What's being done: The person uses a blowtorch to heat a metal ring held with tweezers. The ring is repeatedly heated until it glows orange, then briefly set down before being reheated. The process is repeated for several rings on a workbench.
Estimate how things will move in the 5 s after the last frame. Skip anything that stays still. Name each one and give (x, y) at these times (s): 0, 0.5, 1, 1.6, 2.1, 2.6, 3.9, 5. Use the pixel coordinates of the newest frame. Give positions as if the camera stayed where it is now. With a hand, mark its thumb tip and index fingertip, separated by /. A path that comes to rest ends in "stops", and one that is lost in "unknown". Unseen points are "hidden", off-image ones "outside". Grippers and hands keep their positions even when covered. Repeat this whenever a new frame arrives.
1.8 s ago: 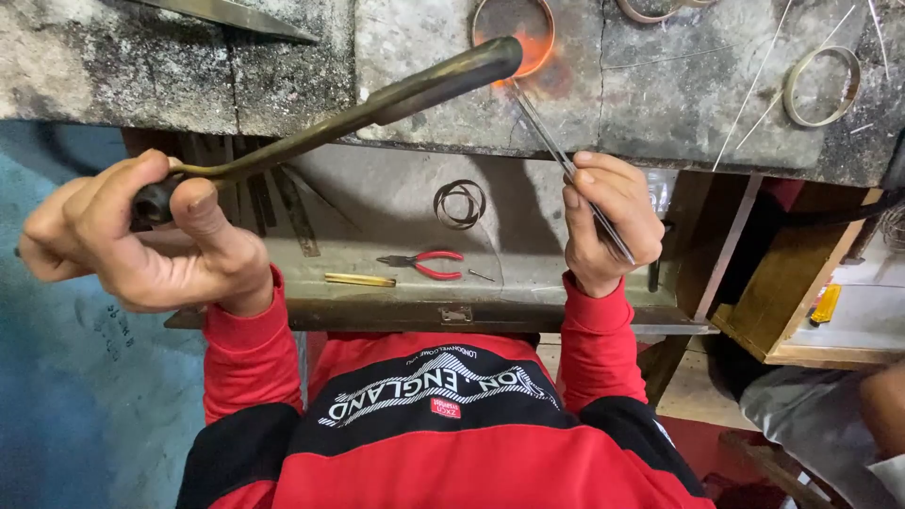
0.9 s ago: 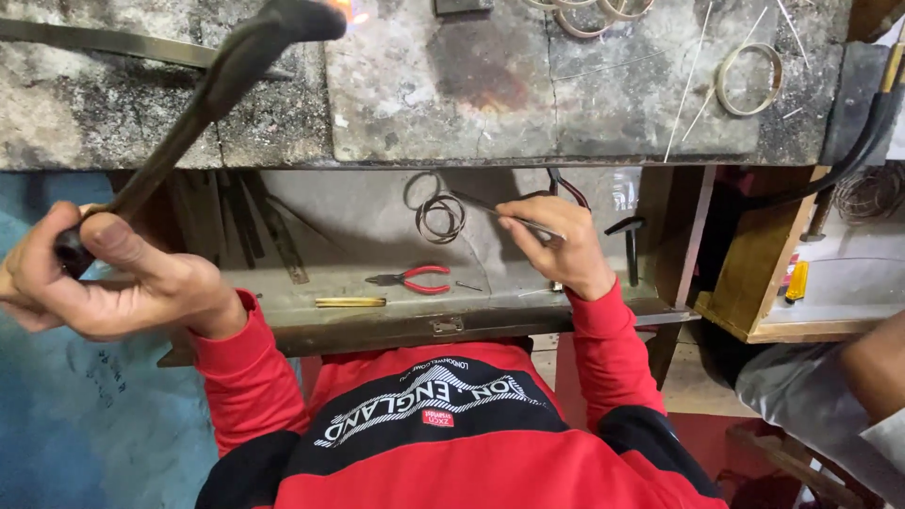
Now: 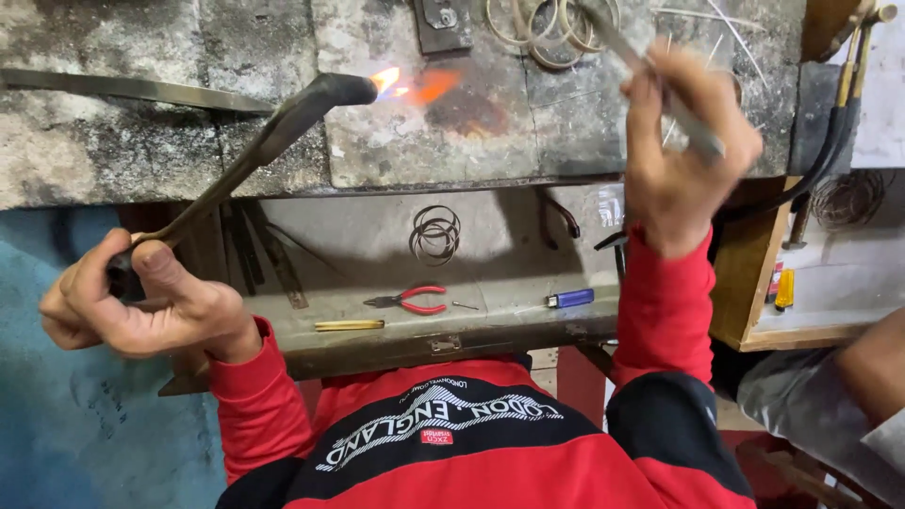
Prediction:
brass blowtorch: (243, 167) (233, 169) (228, 148) (298, 141) (319, 142) (294, 154) (365, 152) (285, 169)
steel tweezers: (651, 78) (531, 164) (567, 156) (536, 143) (563, 159) (559, 164) (536, 199) (531, 204)
metal ring: (549, 13) (471, 96) (452, 92) stops
left hand: (141, 249)/(124, 239) (134, 246)/(120, 232) (132, 232)/(113, 220) (200, 206)/(180, 193) (229, 197)/(204, 181) (195, 220)/(169, 207) (271, 193)/(242, 176) (180, 234)/(150, 225)
right hand: (651, 70)/(659, 52) (498, 155)/(513, 153) (569, 160)/(567, 149) (540, 154)/(538, 144) (572, 182)/(580, 165) (570, 189)/(578, 168) (542, 215)/(547, 205) (537, 216)/(544, 209)

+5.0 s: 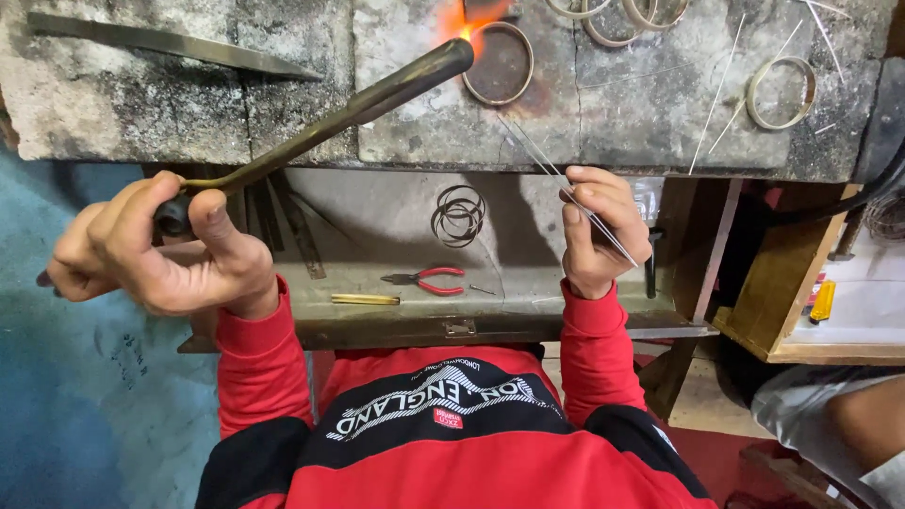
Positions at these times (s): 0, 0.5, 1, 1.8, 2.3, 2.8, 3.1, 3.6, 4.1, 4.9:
brass blowtorch: (314, 134) (347, 171) (328, 127) (356, 113) (378, 117) (351, 151) (345, 156) (368, 125) (355, 151) (324, 109)
left hand: (203, 197)/(173, 184) (237, 222)/(219, 204) (229, 190)/(200, 175) (250, 168)/(223, 156) (268, 162)/(249, 149) (242, 193)/(224, 183) (233, 198)/(216, 187) (257, 166)/(236, 155) (240, 194)/(221, 180) (220, 171)/(186, 157)
right hand: (573, 204)/(582, 197) (565, 199)/(573, 194) (563, 197)/(568, 194) stops

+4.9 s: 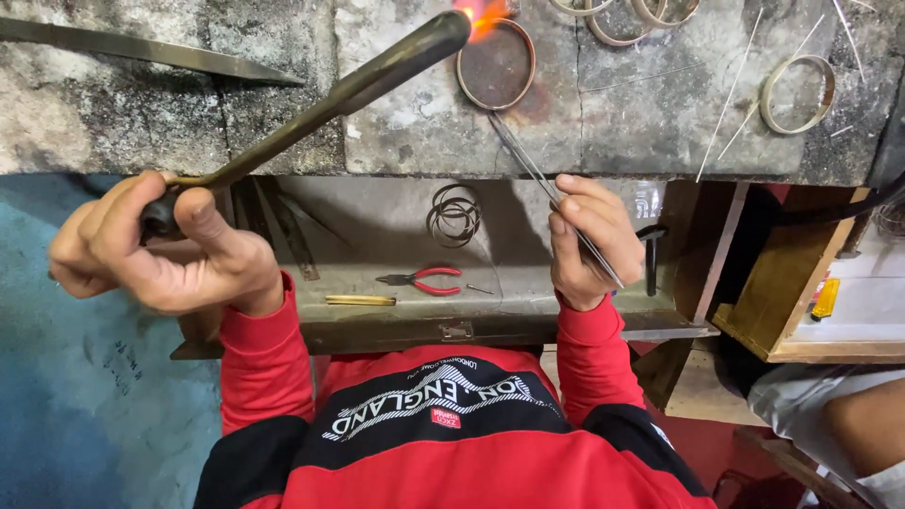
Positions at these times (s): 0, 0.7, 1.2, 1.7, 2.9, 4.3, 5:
brass blowtorch: (304, 124) (312, 151) (310, 147) (340, 174) (357, 171) (294, 115) (319, 175)
left hand: (190, 201)/(155, 181) (188, 218)/(171, 200) (195, 212)/(170, 193) (214, 227)/(194, 208) (232, 222)/(211, 203) (174, 184)/(141, 167) (187, 238)/(158, 214)

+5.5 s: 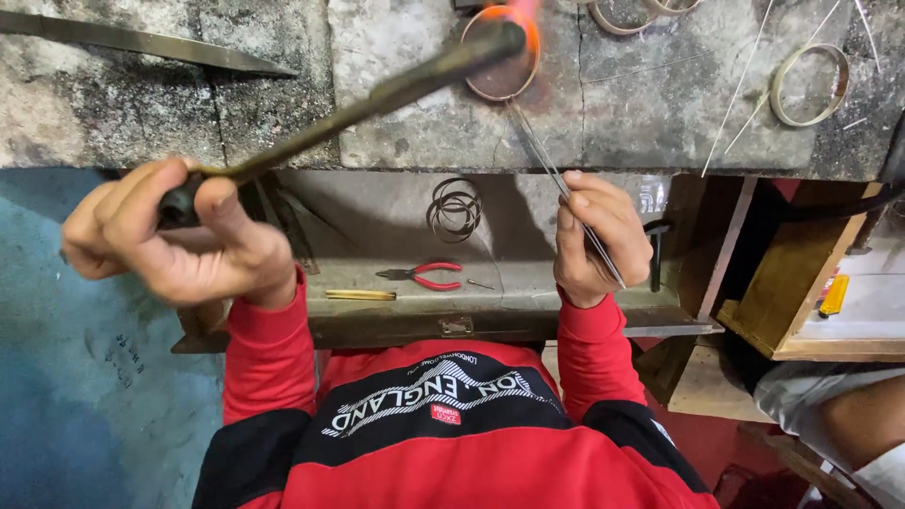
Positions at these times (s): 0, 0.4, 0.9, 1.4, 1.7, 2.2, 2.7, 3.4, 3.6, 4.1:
brass blowtorch: (339, 120) (347, 114) (357, 143) (350, 161) (280, 149) (117, 155) (362, 129) (341, 112) (288, 154) (352, 146)
steel tweezers: (567, 195) (566, 194) (565, 194) (567, 195) (568, 200) (537, 177) (587, 178) (578, 206) (557, 207) (555, 200)
left hand: (204, 187)/(184, 169) (218, 175)/(195, 153) (221, 197)/(196, 175) (211, 216)/(187, 192) (159, 226)/(133, 208) (51, 260)/(34, 236) (269, 187)/(233, 173) (248, 172)/(212, 161) (174, 226)/(144, 202) (231, 210)/(203, 189)
right hand: (569, 206)/(575, 203) (568, 206)/(575, 203) (568, 207)/(572, 203) (568, 207)/(574, 204) (573, 217)/(577, 210) (534, 181)/(534, 175) (591, 185)/(596, 170) (573, 213)/(584, 200) (558, 218)/(564, 212) (555, 215)/(562, 207)

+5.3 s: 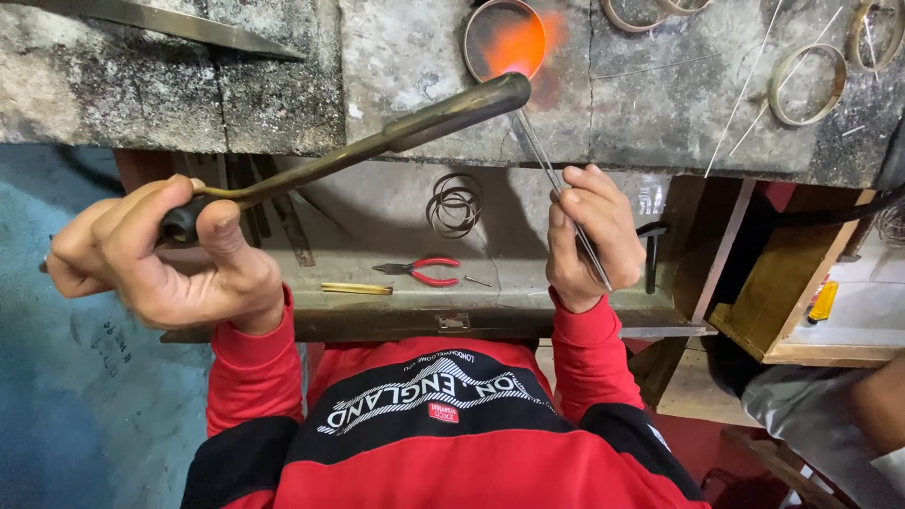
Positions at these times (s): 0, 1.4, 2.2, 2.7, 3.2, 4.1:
brass blowtorch: (351, 153) (309, 152) (265, 144) (253, 109) (302, 143) (326, 157)
left hand: (212, 210)/(189, 188) (171, 211)/(143, 195) (125, 214)/(99, 192) (123, 179)/(91, 158) (154, 198)/(129, 174) (188, 211)/(161, 188)

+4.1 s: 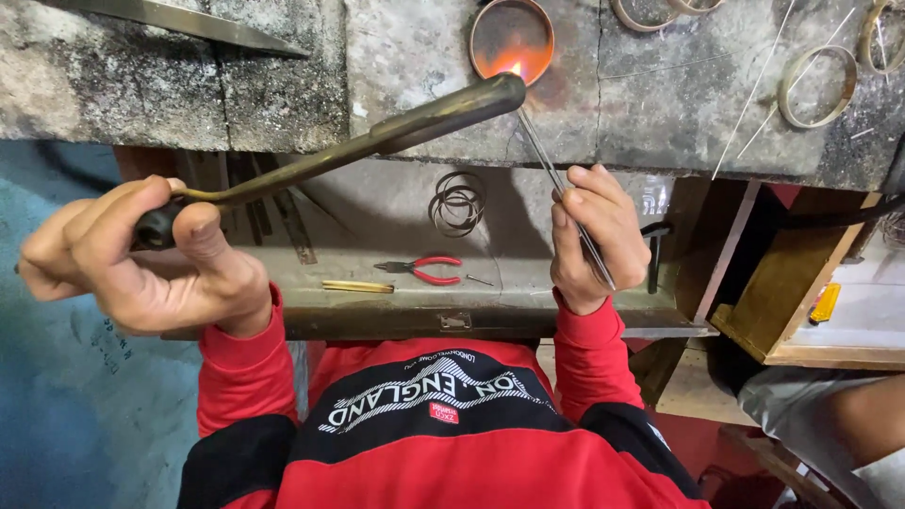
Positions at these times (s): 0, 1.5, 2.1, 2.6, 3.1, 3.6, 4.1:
brass blowtorch: (332, 157) (135, 100) (170, 128) (181, 136) (193, 136) (216, 127) (231, 125)
steel tweezers: (563, 192) (618, 147) (643, 178) (619, 189) (607, 190) (534, 240) (719, 86)
metal ring: (512, 42) (524, 37) (545, 56) (538, 70) (524, 76) (461, 208) hidden
left hand: (193, 212)/(165, 187) (42, 219)/(28, 197) (59, 243)/(46, 214) (73, 243)/(63, 215) (93, 236)/(84, 210) (113, 227)/(102, 201) (121, 222)/(113, 195)
right hand: (562, 203)/(567, 200) (619, 156)/(619, 148) (643, 214)/(662, 202) (618, 224)/(634, 218) (604, 218)/(620, 215) (527, 241)/(525, 237) (716, 79)/(725, 55)

